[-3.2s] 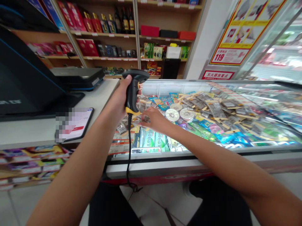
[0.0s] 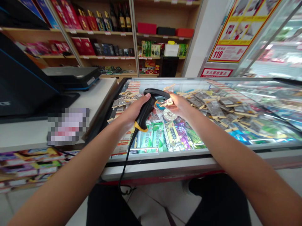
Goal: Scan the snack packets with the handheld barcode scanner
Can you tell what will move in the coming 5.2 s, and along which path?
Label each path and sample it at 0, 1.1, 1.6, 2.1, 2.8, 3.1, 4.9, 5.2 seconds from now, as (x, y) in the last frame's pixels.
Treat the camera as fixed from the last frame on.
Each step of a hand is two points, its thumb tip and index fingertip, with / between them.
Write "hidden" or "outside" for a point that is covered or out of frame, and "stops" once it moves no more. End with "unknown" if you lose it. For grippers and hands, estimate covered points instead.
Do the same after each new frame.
black and yellow barcode scanner: (147, 107) (125, 89) (127, 90) (149, 105) (140, 98) (139, 97) (143, 105) (144, 106)
brown snack packet with yellow edges: hidden hidden (146, 107) (170, 88) (167, 92) (163, 94) (164, 99) (166, 96)
left hand: (151, 92)/(155, 106) (118, 72)/(130, 84) (120, 71)/(132, 86) (149, 91)/(155, 108) (138, 83)/(145, 99) (137, 82)/(146, 98) (147, 90)/(151, 108) (148, 90)/(152, 109)

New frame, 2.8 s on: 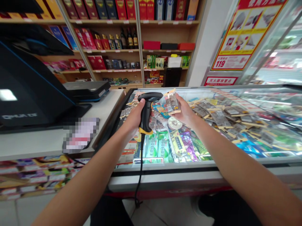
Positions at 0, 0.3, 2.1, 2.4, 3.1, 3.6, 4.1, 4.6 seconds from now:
black and yellow barcode scanner: (147, 109) (146, 109) (149, 116) (150, 116) (147, 112) (131, 100) (142, 108) (150, 116)
brown snack packet with yellow edges: (172, 102) (168, 105) (169, 109) (171, 106) (176, 100) hidden hidden hidden
brown snack packet with yellow edges: hidden hidden hidden hidden hidden (146, 111) (157, 106) (178, 99)
left hand: (145, 96)/(152, 111) (145, 96)/(152, 110) (154, 102)/(157, 119) (154, 103)/(158, 119) (149, 97)/(154, 112) (124, 84)/(140, 97) (142, 95)/(149, 109) (155, 104)/(157, 120)

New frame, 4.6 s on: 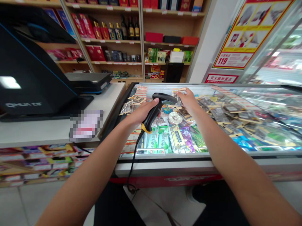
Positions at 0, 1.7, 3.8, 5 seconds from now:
black and yellow barcode scanner: (154, 109) (136, 98) (123, 92) (153, 112)
brown snack packet with yellow edges: (126, 109) hidden hidden (176, 99)
left hand: (160, 98)/(160, 113) (135, 84)/(140, 95) (115, 77)/(125, 88) (161, 102)/(159, 115)
right hand: (175, 91)/(178, 92) (154, 114)/(157, 104) unknown

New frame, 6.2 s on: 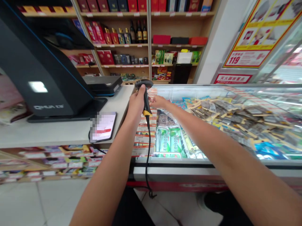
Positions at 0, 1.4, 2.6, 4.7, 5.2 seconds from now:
black and yellow barcode scanner: (145, 95) (170, 106) (288, 113) hidden hidden
brown snack packet with yellow edges: (151, 99) (215, 81) hidden hidden hidden
pile of brown snack packets: (229, 120) (229, 120) (227, 118) (210, 112) (214, 114)
left hand: (145, 82)/(148, 94) (171, 94)/(174, 105) (230, 149)/(230, 138) (200, 108)/(192, 98) (205, 117)/(216, 109)
right hand: (150, 104)/(153, 104) (207, 90)/(210, 93) (295, 101)/(275, 110) unknown

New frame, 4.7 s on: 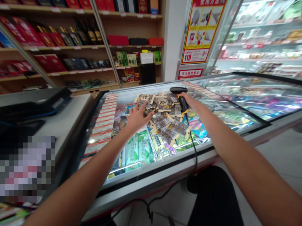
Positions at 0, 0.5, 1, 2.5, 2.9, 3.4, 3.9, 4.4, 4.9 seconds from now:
black and yellow barcode scanner: hidden hidden (196, 84) (152, 111) (156, 106) (152, 111) (153, 109) (148, 111) (147, 116)
brown snack packet with yellow edges: hidden hidden (147, 101) (103, 128) (94, 132) stops
brown snack packet with yellow edges: hidden hidden hidden hidden hidden (142, 109) (138, 109) (131, 112) (126, 120)
pile of brown snack packets: (164, 113) (166, 115) (156, 120) stops
left hand: (153, 112)/(146, 102) (158, 119)/(166, 110) (147, 100)/(150, 99) (103, 121)/(102, 118) (139, 120)/(142, 117) (140, 120)/(142, 113) (141, 119)/(142, 110) (134, 112)/(131, 115) (130, 116)/(132, 113)

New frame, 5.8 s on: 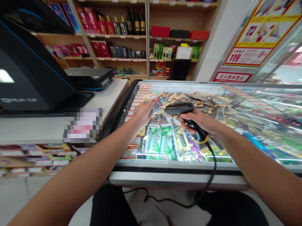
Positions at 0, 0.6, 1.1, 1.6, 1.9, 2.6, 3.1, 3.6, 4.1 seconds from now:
black and yellow barcode scanner: (187, 117) (195, 109) (197, 107) (193, 109) (203, 101) (193, 111) (188, 113) (189, 112) (196, 107)
brown snack packet with yellow edges: (156, 107) (144, 102) hidden hidden hidden hidden hidden hidden hidden
brown snack packet with yellow edges: hidden hidden hidden (169, 107) (167, 101) (149, 102) (144, 111) (134, 118) (128, 115)
left hand: (159, 98)/(158, 98) (148, 102)/(139, 96) (168, 112)/(172, 105) (165, 108)/(170, 106) (158, 94)/(158, 99) (145, 94)/(144, 98) (150, 110)/(145, 101) (138, 119)/(139, 110) (168, 110)/(168, 108)
right hand: (179, 117)/(184, 123) (187, 108)/(187, 112) (188, 107)/(191, 110) (183, 109)/(184, 112) (191, 105)/(197, 109) (186, 122)/(195, 124) (182, 123)/(192, 125) (182, 122)/(190, 124) (185, 110)/(192, 117)

